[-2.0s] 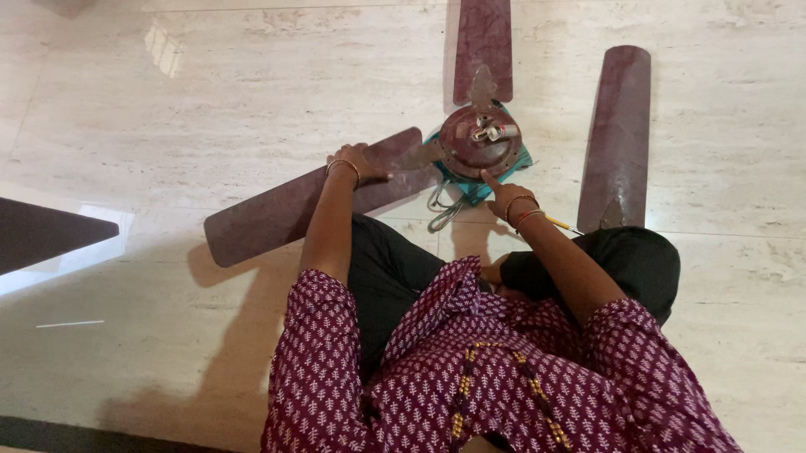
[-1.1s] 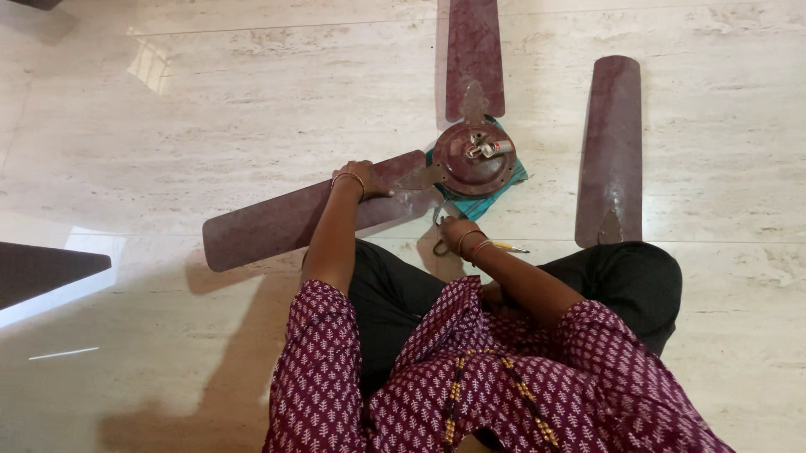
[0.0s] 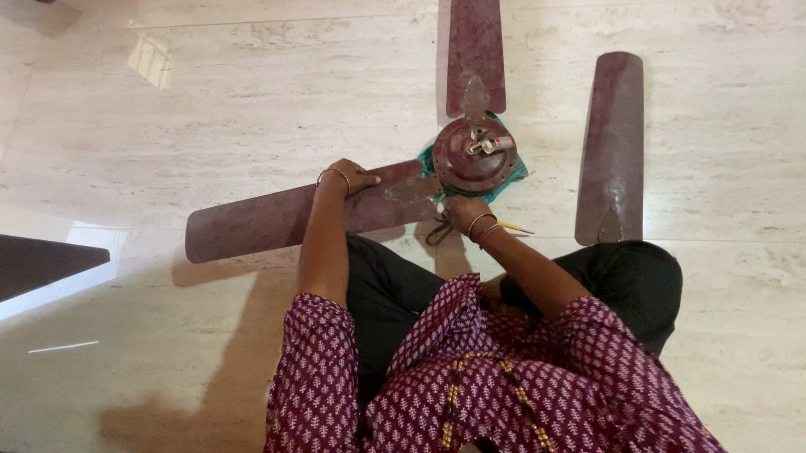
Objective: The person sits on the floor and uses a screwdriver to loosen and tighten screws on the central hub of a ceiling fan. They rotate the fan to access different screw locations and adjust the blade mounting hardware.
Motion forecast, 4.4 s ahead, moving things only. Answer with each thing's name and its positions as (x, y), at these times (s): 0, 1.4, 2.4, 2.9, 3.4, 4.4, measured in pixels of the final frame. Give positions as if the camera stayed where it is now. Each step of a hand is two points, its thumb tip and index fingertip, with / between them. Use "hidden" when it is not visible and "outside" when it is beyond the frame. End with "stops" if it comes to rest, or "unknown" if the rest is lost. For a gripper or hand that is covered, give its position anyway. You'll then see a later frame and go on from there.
maroon fan blade: (302, 215) (329, 214) (316, 223) (314, 221) (323, 224) (342, 238)
fan motor hub with attached blade: (475, 155) (475, 155) (475, 155) (484, 178) (481, 174) (476, 175)
green-handled screwdriver: (494, 223) (520, 237) (511, 231) (534, 247) (525, 248) (513, 257)
teal cloth: (485, 195) (485, 195) (476, 206) (478, 223) (469, 217) (469, 217)
left hand: (381, 182)/(368, 180) (379, 154)/(359, 174) (381, 167)/(358, 186) (388, 170)/(360, 185) (397, 180)/(372, 192) (402, 180)/(397, 184)
right hand: (448, 215)/(453, 214) (507, 185)/(507, 197) (499, 189)/(495, 200) (503, 213)/(510, 223) (488, 213)/(492, 213) (477, 224)/(472, 209)

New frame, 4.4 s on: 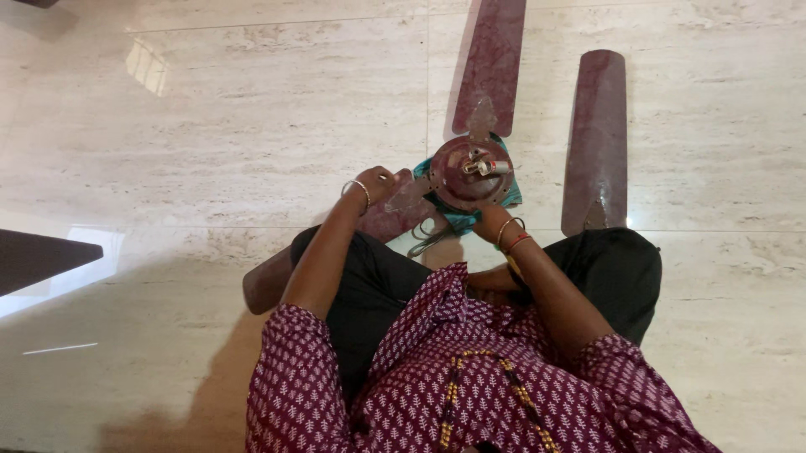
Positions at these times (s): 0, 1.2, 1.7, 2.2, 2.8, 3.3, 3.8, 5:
green-handled screwdriver: (509, 254) (478, 214) (485, 248) stops
left hand: (397, 179)/(391, 182) (473, 227)/(472, 228) (476, 256)/(474, 250) (474, 259)/(473, 254) (475, 259)/(472, 255) (475, 258)/(472, 255) (474, 259)/(472, 254) (475, 266)/(469, 256)
right hand: (473, 222)/(467, 207) (638, 271)/(666, 268) (618, 246)/(655, 225) (626, 281)/(638, 261) (634, 289)/(632, 293) (631, 295)/(635, 300) (668, 261)/(685, 258) (650, 252)/(658, 250)

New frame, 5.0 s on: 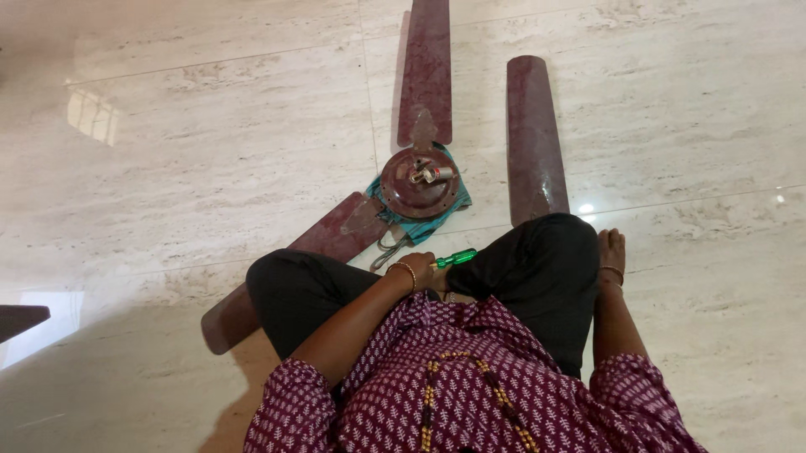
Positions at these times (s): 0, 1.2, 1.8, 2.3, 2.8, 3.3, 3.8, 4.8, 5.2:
green-handled screwdriver: (443, 262) (442, 264) (440, 265) (438, 266) (431, 244) (455, 229) (477, 211) (499, 210) (424, 197)
bunch of small dark screws: hidden (644, 243) hidden hidden (471, 221) stops
left hand: (436, 275)/(430, 266) (436, 280)/(430, 267) (437, 286)/(427, 269) (430, 279)/(425, 268) (423, 253)/(419, 247) (438, 255)/(435, 240) (365, 243)/(338, 198) (370, 215)/(340, 204) (363, 236)/(346, 199)
right hand: (592, 238)/(600, 235) (654, 218)/(647, 220) (464, 221)/(466, 220) (471, 215)/(468, 211) (483, 196)/(489, 189) (471, 212)/(469, 212) (496, 199)/(498, 201) (521, 187)/(520, 189) (409, 207)/(415, 194)

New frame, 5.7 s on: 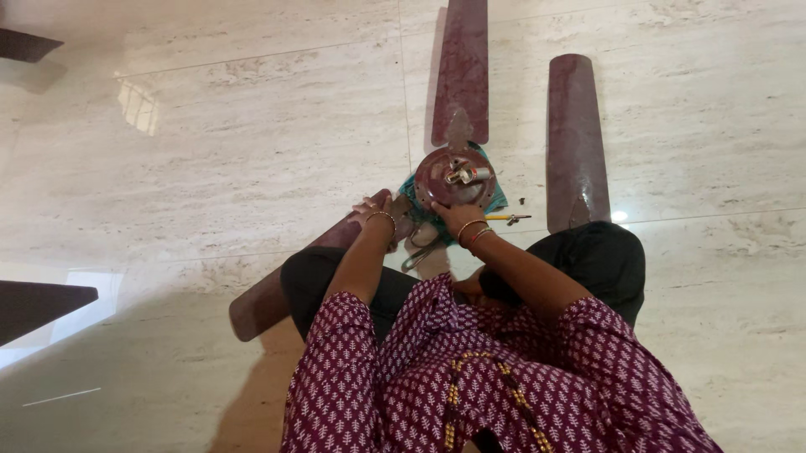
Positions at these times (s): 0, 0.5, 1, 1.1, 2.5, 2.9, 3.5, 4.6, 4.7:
maroon fan blade: (327, 254) (328, 252) (310, 253) (309, 251) (324, 249) (330, 256) (323, 260) (340, 262) (339, 262)
green-handled screwdriver: (485, 218) (504, 219) (503, 228) (504, 228) (434, 224) (439, 228) (450, 228) (544, 204) (542, 203)
left hand: (395, 237)/(391, 191) (402, 243)/(404, 200) (401, 218)/(397, 198) (401, 210)/(386, 196) (400, 206)/(378, 201) (385, 203)/(366, 212) (387, 205)/(367, 208) (391, 206)/(376, 214) (390, 208)/(374, 214)
right hand: (452, 214)/(434, 201) (466, 218)/(444, 207) (462, 231)/(444, 205) (464, 231)/(444, 206) (424, 240)/(415, 224) (428, 238)/(418, 223) (430, 237)/(434, 227) (518, 195)/(522, 191) (520, 193)/(522, 193)

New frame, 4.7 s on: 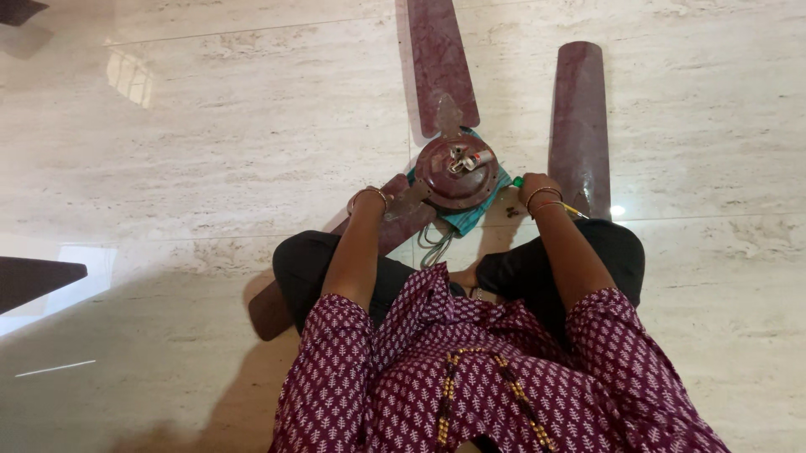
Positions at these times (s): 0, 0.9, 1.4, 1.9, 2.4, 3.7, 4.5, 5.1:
green-handled screwdriver: (547, 198) (508, 183) (448, 191) (461, 193) (449, 179) (436, 187) (467, 193) (465, 199)
left hand: (392, 197)/(376, 202) (404, 224)/(402, 180) (408, 227)/(401, 177) (416, 239)/(405, 180) unknown
right hand: (525, 187)/(527, 186) (496, 183)/(503, 178) (439, 197)/(443, 190) (437, 196)/(442, 195) (443, 187)/(451, 183) (435, 191)/(440, 192) stops

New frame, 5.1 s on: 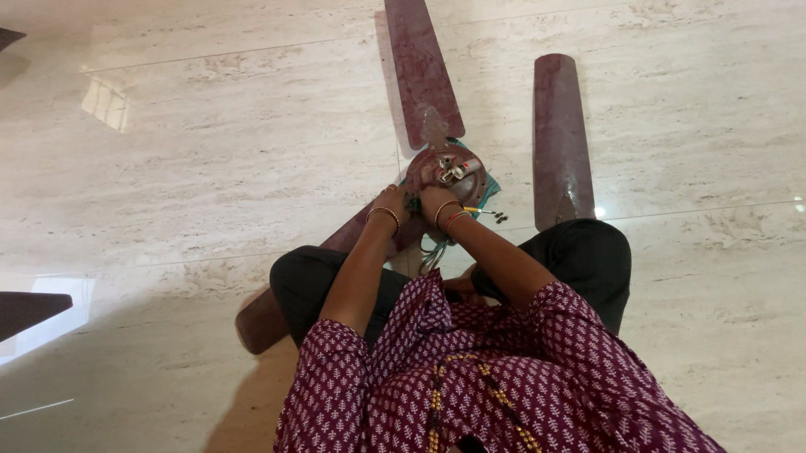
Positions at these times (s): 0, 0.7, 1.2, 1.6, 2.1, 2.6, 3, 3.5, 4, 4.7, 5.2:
green-handled screwdriver: (453, 208) (426, 191) (452, 178) (434, 182) (429, 181) (427, 181) (426, 181) (427, 183) (425, 185) (423, 187) (430, 184)
left hand: (406, 212)/(403, 192) (409, 208)/(409, 187) (411, 211)/(415, 201) (413, 211)/(423, 204) (416, 210)/(420, 201) (422, 207)/(419, 195) stops
right hand: (422, 205)/(425, 205) (423, 197)/(432, 177) (451, 173)/(452, 161) (431, 180)/(432, 165) (423, 181)/(421, 170) (427, 181)/(419, 171) (427, 182)/(419, 173) (427, 184)/(418, 175) (426, 181)/(412, 158) (426, 179)/(424, 159) (421, 175)/(436, 162)

